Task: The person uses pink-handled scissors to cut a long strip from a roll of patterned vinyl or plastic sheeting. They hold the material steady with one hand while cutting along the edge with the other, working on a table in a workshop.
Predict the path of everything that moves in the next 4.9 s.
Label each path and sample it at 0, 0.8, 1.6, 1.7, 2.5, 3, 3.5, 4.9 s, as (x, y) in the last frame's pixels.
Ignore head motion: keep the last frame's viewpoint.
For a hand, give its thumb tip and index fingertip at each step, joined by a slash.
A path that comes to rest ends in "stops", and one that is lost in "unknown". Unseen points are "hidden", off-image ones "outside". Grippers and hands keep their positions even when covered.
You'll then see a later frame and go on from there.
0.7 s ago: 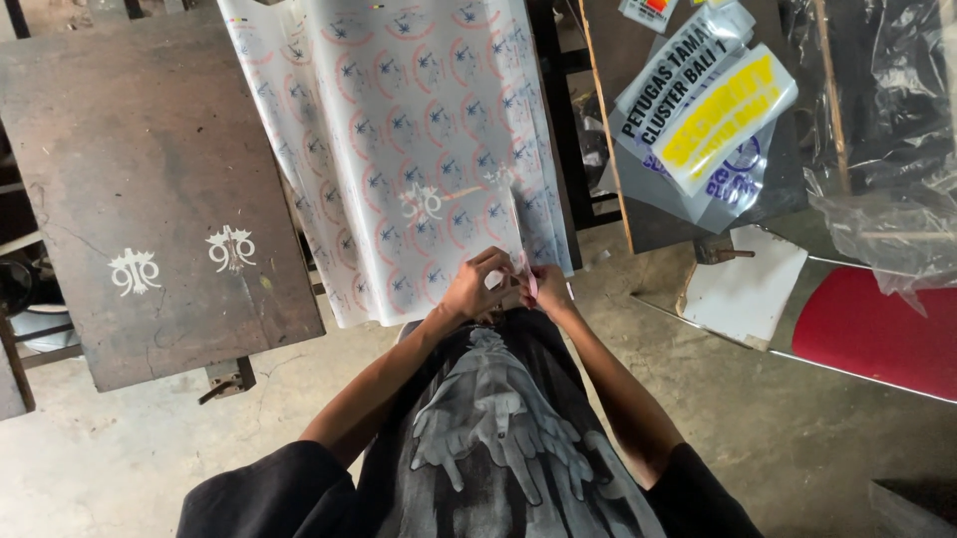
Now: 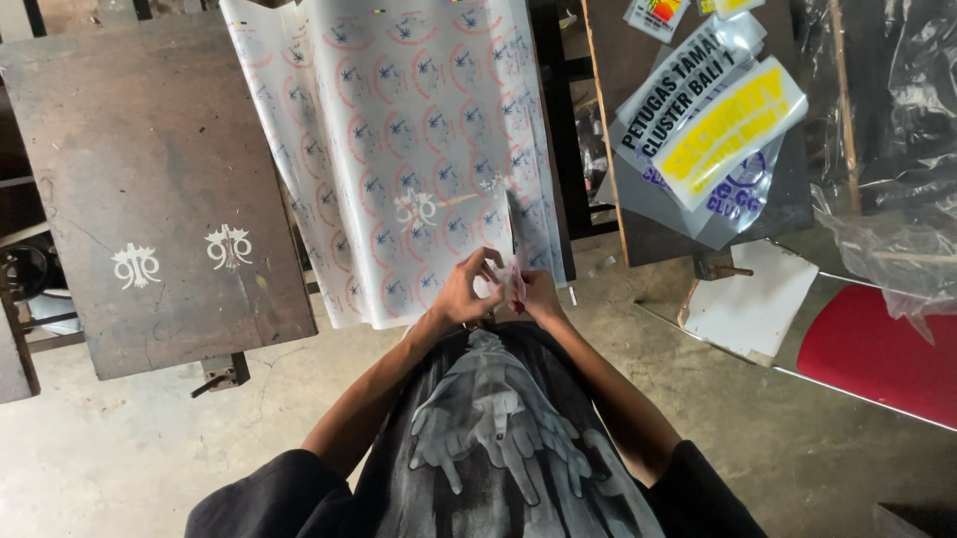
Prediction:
pink-handled scissors: (514, 262) (517, 256) (515, 249) (516, 247) (516, 231) (512, 227) (512, 222) (508, 201)
left hand: (504, 285)/(501, 267) (503, 244)/(495, 230) (501, 240)/(497, 239) (500, 239)/(495, 240) (506, 239)/(498, 236) (505, 239)/(495, 236) (505, 236)/(496, 235) (498, 230)/(488, 231)
right hand: (507, 279)/(514, 295) (499, 274)/(522, 292) (498, 264)/(520, 284) (499, 264)/(523, 283) (503, 248)/(518, 264) (497, 245)/(513, 262) (499, 240)/(514, 258) (496, 222)/(505, 238)

